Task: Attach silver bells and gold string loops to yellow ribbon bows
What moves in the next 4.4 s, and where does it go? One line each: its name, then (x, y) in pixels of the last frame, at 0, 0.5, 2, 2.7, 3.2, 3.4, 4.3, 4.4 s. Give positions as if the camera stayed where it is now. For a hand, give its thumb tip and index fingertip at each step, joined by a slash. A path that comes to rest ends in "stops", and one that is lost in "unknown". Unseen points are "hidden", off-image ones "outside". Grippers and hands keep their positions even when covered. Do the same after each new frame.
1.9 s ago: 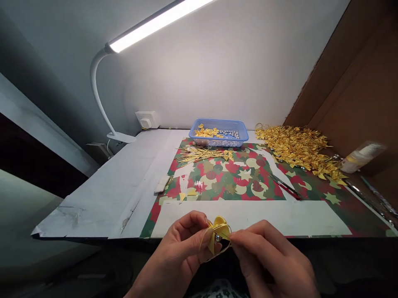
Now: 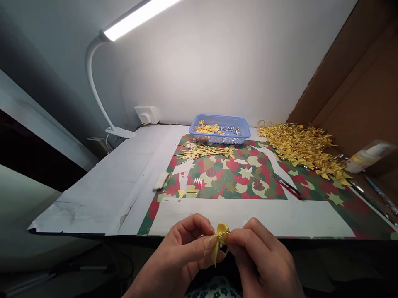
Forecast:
yellow ribbon bow with silver bell and gold loop: (220, 235) (221, 237) (224, 263) (226, 267) (232, 252) (232, 251) (227, 257) (228, 256)
sewing needle with yellow thread: (226, 234) (228, 236) (210, 218) (243, 176) (246, 230) (246, 237) (236, 225) (234, 231)
left hand: (222, 237)/(211, 237) (222, 239)/(213, 239) (232, 263)/(223, 244) (235, 271)/(224, 251) (234, 254)/(231, 260) (234, 254)/(232, 260) (231, 260)/(227, 265) (232, 260)/(229, 265)
right hand: (235, 238)/(227, 251) (234, 240)/(227, 253) (218, 164)/(218, 174) (261, 138)/(265, 137) (243, 248)/(241, 263) (243, 242)/(230, 234) (233, 244)/(230, 253) (231, 248)/(236, 262)

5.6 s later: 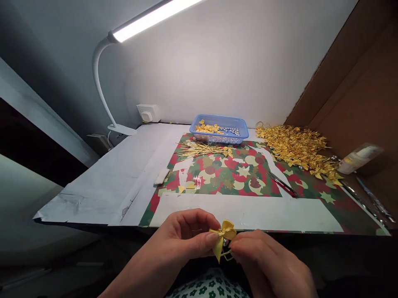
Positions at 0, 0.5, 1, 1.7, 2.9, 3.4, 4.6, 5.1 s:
yellow ribbon bow with silver bell and gold loop: (223, 234) (224, 230) (224, 231) (223, 235) (221, 228) (213, 231) (220, 243) (221, 240)
sewing needle with yellow thread: hidden (230, 237) (230, 235) (229, 233) (244, 232) hidden hidden hidden
left hand: (225, 234)/(223, 234) (224, 230)/(222, 228) (224, 230)/(218, 228) (222, 236)/(218, 232) (226, 229)/(219, 228) (222, 230)/(220, 232) (224, 241)/(222, 229) (223, 233)/(225, 242)

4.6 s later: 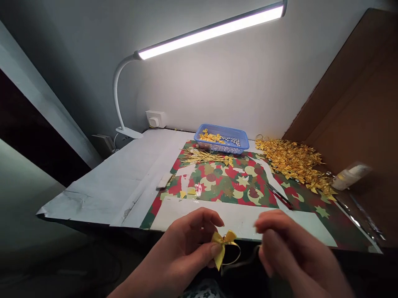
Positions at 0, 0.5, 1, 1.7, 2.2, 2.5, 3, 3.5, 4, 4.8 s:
yellow ribbon bow with silver bell and gold loop: (223, 243) (224, 241) (215, 227) (222, 224) (218, 221) (216, 223) (216, 226) (216, 228) (214, 216) (210, 222)
sewing needle with yellow thread: hidden hidden (240, 244) (229, 245) (222, 245) (218, 245) (215, 254) (214, 253) (216, 237) (220, 216)
left hand: (227, 242)/(225, 232) (227, 234)/(228, 244) (214, 221)/(214, 214) (218, 225)/(226, 237) (221, 225)/(218, 234) (220, 226)/(217, 237) (217, 217)/(213, 234) (218, 219)/(214, 235) (214, 226)/(221, 240) (209, 225)/(209, 235)

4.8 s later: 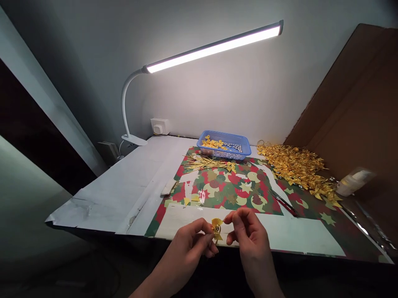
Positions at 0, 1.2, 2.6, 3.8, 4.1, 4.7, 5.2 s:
yellow ribbon bow with silver bell and gold loop: (216, 229) (212, 227) (217, 232) (221, 244) (220, 245) (219, 239) (221, 251)
sewing needle with yellow thread: (225, 223) hidden (226, 224) (230, 218) (230, 216) hidden hidden
left hand: (214, 232)/(215, 243) (216, 227)/(211, 238) (219, 234)/(215, 245) (227, 243)/(217, 255) (220, 233)/(210, 250) (217, 225)/(209, 243) (223, 237)/(216, 258)
right hand: (234, 214)/(229, 224) (218, 237)/(214, 243) (232, 219)/(228, 227) (235, 201)/(228, 212) (238, 199)/(237, 214) (230, 257)/(210, 253) (237, 257)/(235, 266)

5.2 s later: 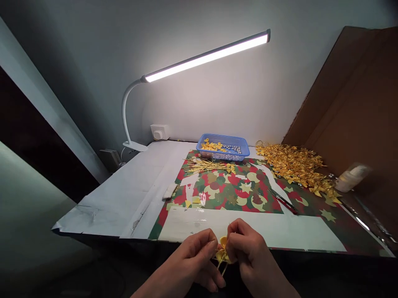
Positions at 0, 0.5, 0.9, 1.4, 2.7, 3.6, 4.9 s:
yellow ribbon bow with silver bell and gold loop: (222, 250) (219, 244) (217, 249) (213, 257) (222, 247) (217, 232) (203, 226)
sewing needle with yellow thread: hidden hidden hidden hidden (239, 245) (235, 231) (256, 227)
left hand: (223, 236)/(218, 257) (220, 231)/(213, 251) (218, 229)/(212, 250) (219, 230)/(213, 251) (208, 232)/(216, 236) (204, 226)/(202, 227) (212, 224)/(194, 236)
right hand: (239, 255)/(236, 264) (230, 268)/(216, 271) (237, 262)/(228, 273) (229, 263)/(216, 285) (250, 234)/(239, 213) (244, 212)/(234, 197) (275, 221)/(263, 197)

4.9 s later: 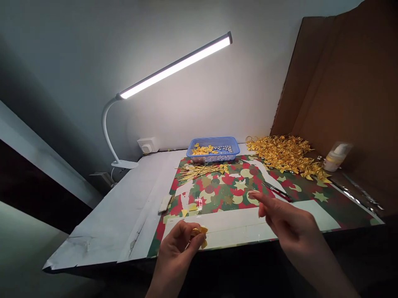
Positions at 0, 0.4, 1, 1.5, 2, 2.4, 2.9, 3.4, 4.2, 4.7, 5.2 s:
yellow ribbon bow with silver bell and gold loop: (200, 234) (196, 234) (220, 225) (218, 229) (215, 231) (216, 230) (216, 233) (216, 233) (217, 226) (218, 230) (217, 232)
dark thread snips: (279, 192) (278, 191) (277, 190) (246, 226) (228, 242) (228, 241) (226, 239) (226, 236) (267, 192) (274, 198) (274, 198)
sewing needle with yellow thread: (249, 225) (260, 227) (246, 210) stops
left hand: (208, 231)/(191, 246) (200, 228)/(186, 246) (225, 224)/(224, 218) (223, 231)/(222, 224) (220, 234)/(220, 227) (220, 233)/(218, 227) (222, 235)/(222, 230) (223, 234)/(221, 230) (219, 223)/(215, 223) (221, 226)/(215, 216) (221, 229)/(225, 231)
right hand: (267, 215)/(251, 194) (285, 209)/(273, 189) (279, 191)/(277, 188) (255, 227)/(245, 227) (236, 254)/(227, 243) (235, 253)/(227, 244) (233, 250)/(224, 244) (234, 245)/(225, 246) (271, 194)/(268, 188) (222, 224)/(222, 243) (225, 224)/(225, 243)

